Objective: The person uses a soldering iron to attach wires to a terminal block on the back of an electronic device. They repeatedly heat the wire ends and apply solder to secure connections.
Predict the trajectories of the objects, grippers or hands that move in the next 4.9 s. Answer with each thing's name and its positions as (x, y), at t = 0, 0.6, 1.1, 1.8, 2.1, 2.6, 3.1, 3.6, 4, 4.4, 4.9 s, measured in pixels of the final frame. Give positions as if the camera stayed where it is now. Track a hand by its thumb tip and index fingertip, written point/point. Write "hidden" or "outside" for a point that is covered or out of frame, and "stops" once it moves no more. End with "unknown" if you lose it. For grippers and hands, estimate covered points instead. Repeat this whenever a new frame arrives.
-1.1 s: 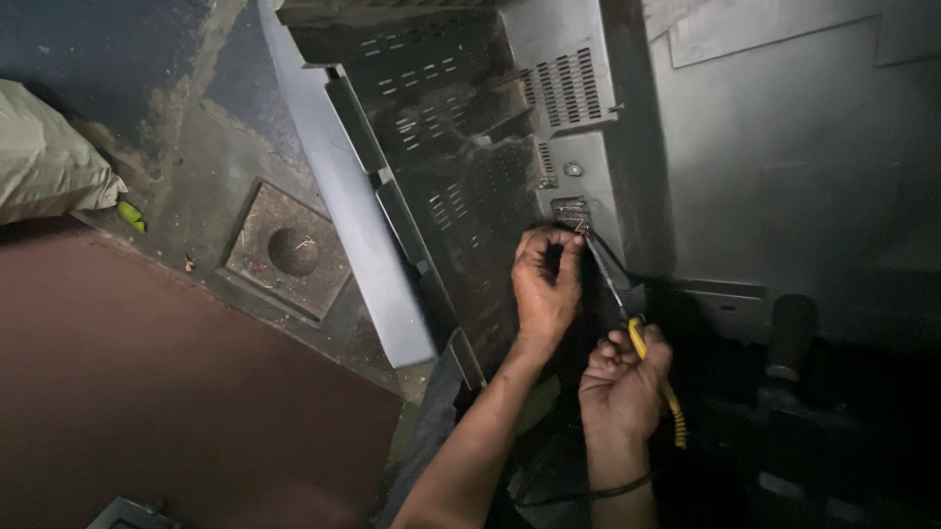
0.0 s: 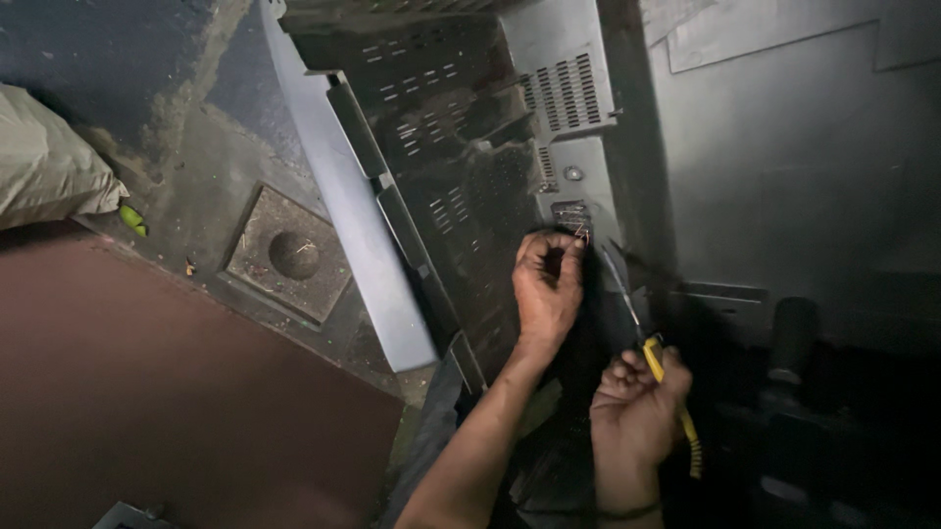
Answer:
yellow-handled soldering iron: (650, 350) (648, 371) (644, 384) (637, 391) (637, 394) (635, 396) (622, 513) outside outside outside outside
thin red and black wires: (579, 238) (577, 241) (576, 239) (573, 239) (571, 240) (569, 238) (550, 216) (547, 193) (545, 173) stops
left hand: (575, 244)/(569, 246) (572, 247)/(567, 250) (572, 247)/(568, 248) (574, 250)/(565, 247) (567, 250)/(564, 253) (561, 248)/(560, 249) (544, 259)/(523, 236) (597, 425)/(569, 385) outside/(694, 521) outside outside
right hand: (672, 348)/(652, 350) (671, 370)/(646, 374) (667, 383)/(641, 388) (661, 390)/(636, 395) (661, 391)/(637, 399) (659, 393)/(631, 400) (651, 513)/(613, 522) outside outside outside outside

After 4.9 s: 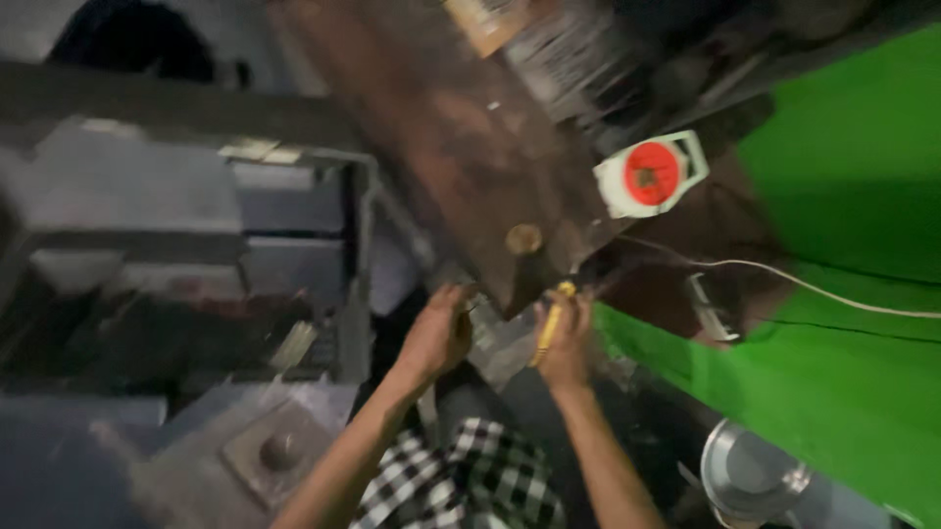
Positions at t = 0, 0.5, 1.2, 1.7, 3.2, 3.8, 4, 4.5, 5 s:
yellow-handled soldering iron: (562, 298) (664, 281) (673, 200) (760, 230) hidden hidden hidden hidden hidden
thin red and black wires: (235, 307) (235, 307) (235, 307) (235, 307) (235, 307) (235, 307) (235, 307) (235, 307) (258, 346)
power plug on black cord: (647, 176) (647, 176) (646, 193) (720, 280) hidden hidden hidden hidden hidden
left hand: (459, 315)/(478, 287) (596, 253)/(597, 220) (601, 225)/(615, 183) (600, 233)/(607, 187) (302, 430)/(256, 411) (200, 454)/(180, 443) (218, 427)/(195, 417) (226, 410)/(213, 392) (229, 369)/(237, 356)
right hand: (537, 308)/(553, 290) (629, 283)/(636, 274) (640, 199)/(656, 188) (728, 256)/(741, 225) (643, 182)/(655, 177) (269, 396)/(268, 384) (264, 349)/(250, 335) (285, 347)/(282, 335) (289, 368)/(292, 360)

